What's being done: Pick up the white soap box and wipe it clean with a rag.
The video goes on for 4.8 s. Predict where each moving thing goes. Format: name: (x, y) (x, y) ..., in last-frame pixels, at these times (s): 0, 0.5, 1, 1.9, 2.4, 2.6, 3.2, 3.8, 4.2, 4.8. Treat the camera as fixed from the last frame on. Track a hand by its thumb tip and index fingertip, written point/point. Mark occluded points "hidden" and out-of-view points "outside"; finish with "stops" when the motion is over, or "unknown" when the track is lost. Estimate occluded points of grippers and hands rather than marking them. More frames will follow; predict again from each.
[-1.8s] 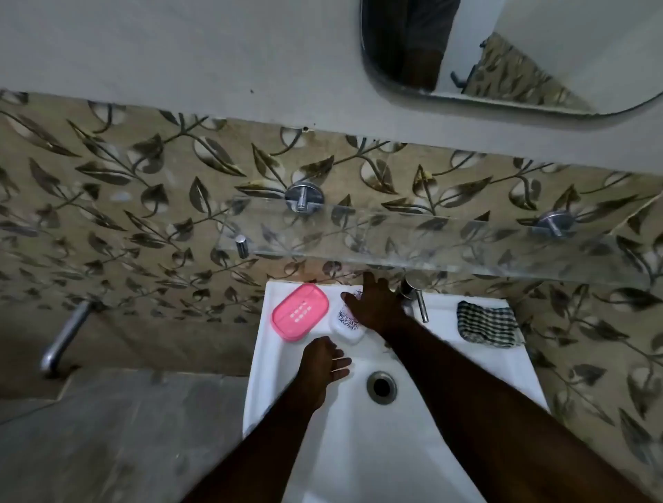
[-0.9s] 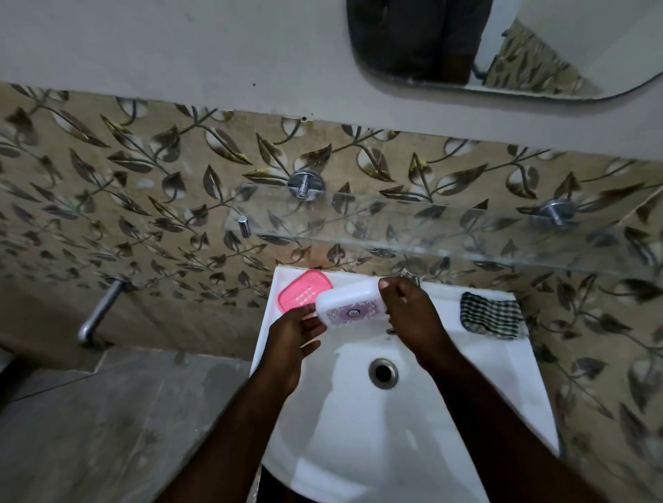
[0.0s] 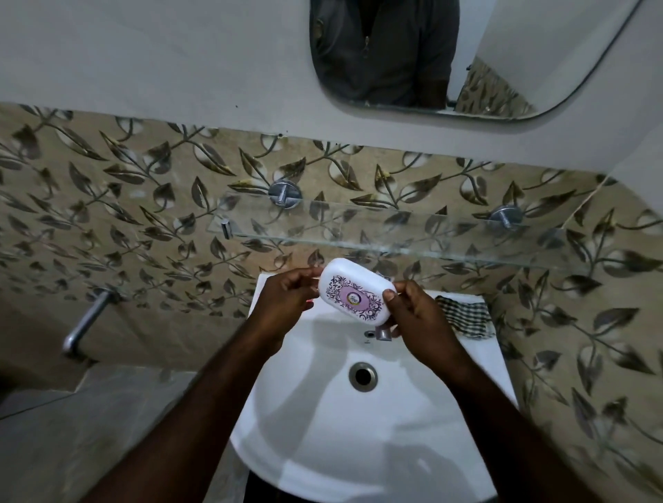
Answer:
white soap box with purple floral label: (355, 294) (360, 308) (363, 316) (387, 342) (377, 336) (372, 340) (375, 347) (360, 332) (368, 343) (378, 344)
green and white checkered rag: (465, 316) (465, 316) (465, 316) (465, 316) (456, 315) (456, 316) (473, 336) (412, 363) (416, 359) (416, 358)
left hand: (316, 292)/(326, 272) (300, 305)/(306, 291) (298, 298)/(302, 296) (380, 353)/(370, 304) (377, 352)/(352, 288) (378, 348)/(348, 291) (377, 349)/(361, 312) (370, 347)/(358, 302) (373, 356)/(364, 295) (397, 349)/(372, 296)
right hand: (385, 294)/(383, 297) (377, 319)/(383, 333) (375, 332)/(382, 345) (411, 371)/(410, 351) (454, 341)/(452, 317) (459, 342)/(454, 315) (479, 313)/(462, 319) (404, 336)/(393, 326) (407, 329)/(398, 322) (398, 330)/(389, 320)

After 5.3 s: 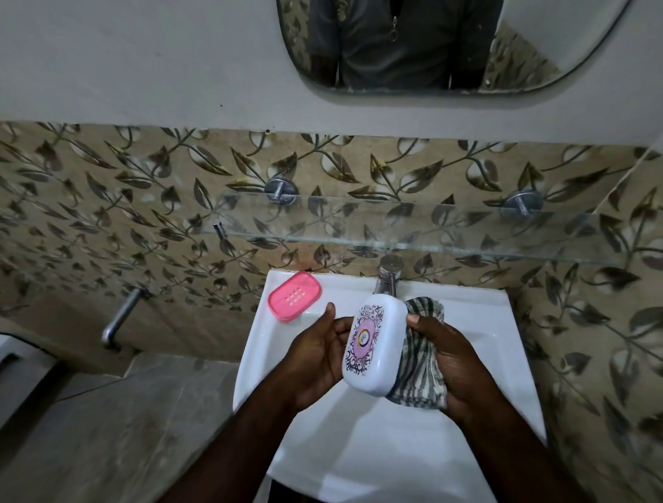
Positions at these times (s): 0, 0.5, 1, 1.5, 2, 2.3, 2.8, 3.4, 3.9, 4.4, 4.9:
white soap box with purple floral label: (374, 345) (370, 348) (353, 346) (354, 343) (352, 342) (359, 343) (343, 353) (362, 320) (349, 343) (360, 319) (370, 325)
green and white checkered rag: (420, 356) (421, 356) (438, 323) (391, 314) (379, 321) (390, 316) (362, 334) (393, 311) (364, 314) (402, 319) (437, 338)
left hand: (334, 306)/(374, 325) (359, 331)/(356, 330) (354, 336)/(357, 312) (354, 326)/(360, 320) (352, 332)/(366, 328) (356, 334)/(368, 332) (352, 320)/(364, 327) (356, 316)/(365, 321) (354, 308)/(360, 310) (353, 307)/(361, 302) (351, 322)/(357, 301)
right hand: (400, 319)/(384, 317) (405, 326)/(398, 320) (434, 310)/(428, 284) (400, 326)/(375, 288) (395, 334)/(371, 294) (404, 332)/(380, 287) (389, 345)/(349, 302) (394, 306)/(370, 265) (382, 321)/(345, 284) (398, 304)/(371, 263) (404, 306)/(388, 278)

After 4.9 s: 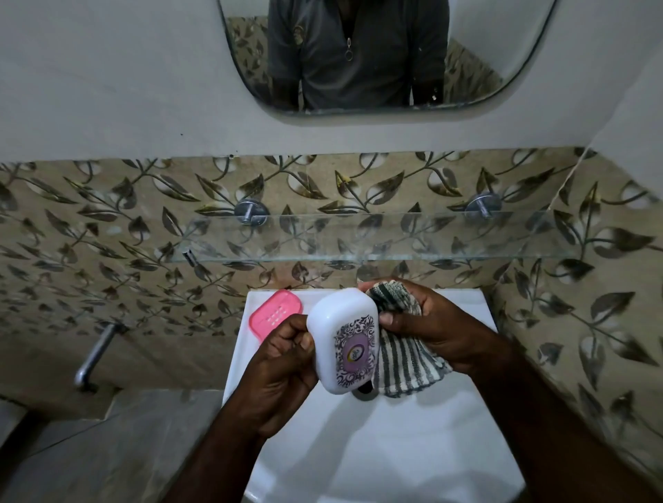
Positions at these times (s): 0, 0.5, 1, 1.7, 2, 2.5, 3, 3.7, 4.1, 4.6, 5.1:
white soap box with purple floral label: (344, 340) (341, 363) (347, 348) (324, 328) (316, 326) (339, 322) (321, 333) (340, 338) (328, 360) (337, 330) (320, 326)
green and white checkered rag: (405, 347) (400, 356) (408, 328) (351, 326) (341, 331) (367, 303) (347, 328) (393, 343) (388, 349) (364, 319) (344, 330)
left hand: (323, 340)/(329, 317) (332, 353)/(342, 322) (351, 362)/(344, 348) (342, 340)/(341, 322) (344, 335)/(343, 315) (345, 342)/(344, 320) (340, 344)/(343, 321) (317, 362)/(329, 323) (345, 340)/(346, 332) (361, 338)/(357, 329) (354, 325)/(349, 321)
right hand: (376, 317)/(358, 291) (362, 349)/(348, 319) (393, 313)/(382, 284) (365, 331)/(339, 291) (358, 338)/(330, 289) (378, 317)/(358, 277) (366, 340)/(336, 293) (377, 308)/(368, 289) (356, 325)/(345, 305) (373, 333)/(345, 290) (363, 336)/(336, 287)

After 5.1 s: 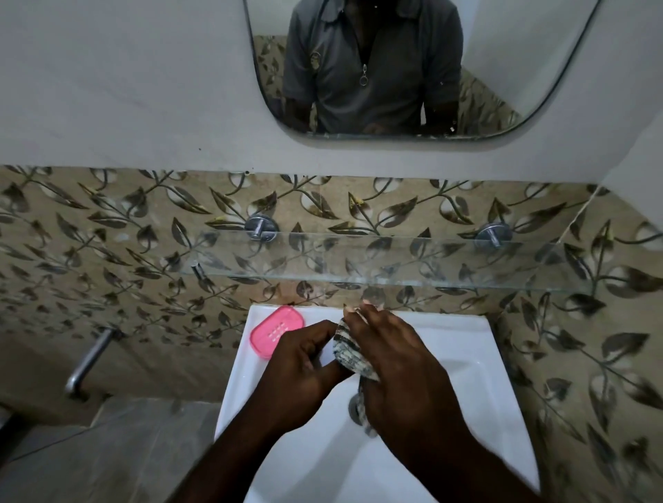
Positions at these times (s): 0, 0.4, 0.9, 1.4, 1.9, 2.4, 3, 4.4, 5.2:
white soap box with purple floral label: (329, 353) (339, 352) (333, 324) (349, 322) (339, 304) (345, 339) (339, 319) (350, 325) (381, 378)
green and white checkered rag: (353, 358) (363, 341) (382, 383) (385, 390) (393, 389) (362, 353) (330, 367) (370, 403) (400, 342)
left hand: (365, 354)/(358, 349) (365, 357)/(364, 342) (332, 296)/(329, 286) (360, 297)/(348, 278) (352, 285)/(339, 257) (336, 286)/(341, 308) (311, 286)/(344, 276) (319, 276)/(341, 261) (348, 320)/(371, 311)
right hand: (372, 365)/(347, 312) (371, 353)/(344, 302) (369, 361)/(346, 344) (375, 371)/(352, 361) (387, 372)/(367, 357) (376, 372)/(354, 332) (356, 385)/(325, 346) (398, 399)/(363, 359) (404, 350)/(379, 304)

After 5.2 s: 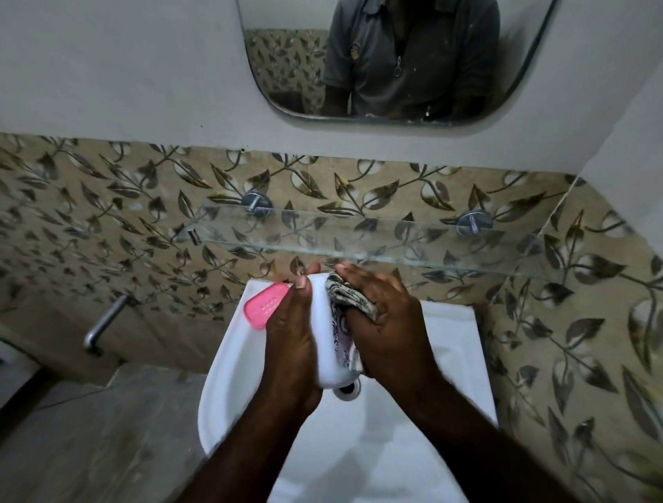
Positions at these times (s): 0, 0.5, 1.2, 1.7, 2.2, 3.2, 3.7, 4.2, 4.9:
white soap box with purple floral label: (333, 332) (277, 313) (285, 365) (297, 345) (314, 311) (302, 329) (293, 289) (286, 294) (301, 302)
green and white checkered rag: (350, 301) (305, 343) (327, 342) (323, 365) (294, 369) (307, 350) (275, 347) (245, 366) (280, 351)
left hand: (306, 278)/(332, 274) (252, 276)/(278, 282) (286, 308)/(329, 334) (287, 301)/(325, 313) (295, 290)/(331, 314) (299, 289)/(338, 301) (282, 282)/(309, 302) (271, 271)/(293, 282) (284, 285)/(317, 294)
right hand: (353, 307)/(336, 266) (290, 350)/(289, 306) (306, 323)/(298, 301) (324, 318)/(317, 315) (291, 343)/(284, 344) (300, 312)/(295, 321) (277, 304)/(272, 318) (245, 330)/(240, 337) (269, 349)/(268, 316)

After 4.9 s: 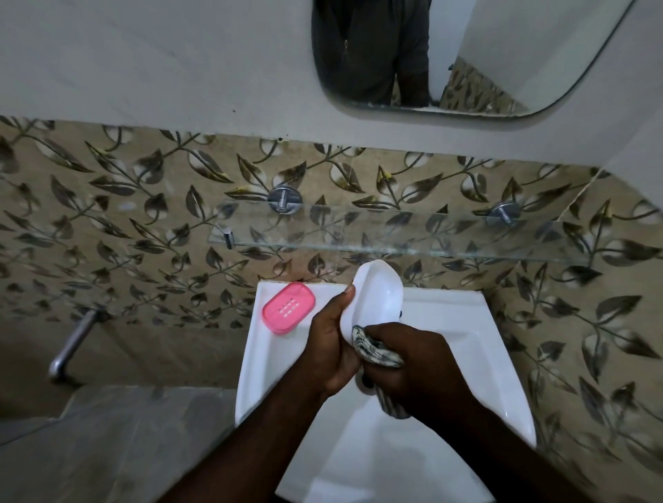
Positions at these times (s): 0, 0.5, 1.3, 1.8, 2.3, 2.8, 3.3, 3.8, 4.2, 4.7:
white soap box with purple floral label: (373, 304) (363, 310) (371, 305) (362, 304) (370, 295) (365, 301) (360, 307) (359, 318) (356, 315) (347, 309)
green and white checkered rag: (377, 359) (356, 365) (348, 380) (342, 377) (360, 370) (357, 378) (359, 367) (337, 394) (332, 392) (339, 378)
left hand: (358, 288)/(384, 294) (342, 300)/(380, 307) (351, 303)/(380, 329) (356, 306)/(363, 305) (356, 293)/(383, 319) (352, 287)/(378, 297) (343, 296)/(385, 324) (347, 308)/(368, 298) (339, 305)/(364, 300) (332, 291)/(361, 292)
right hand: (361, 358)/(357, 323) (350, 371)/(336, 351) (339, 339)/(343, 354) (340, 339)/(341, 357) (345, 334)/(345, 338) (344, 364)/(334, 346) (347, 351)/(341, 342) (331, 371)/(320, 350) (326, 368)/(312, 346) (328, 364)/(314, 337)

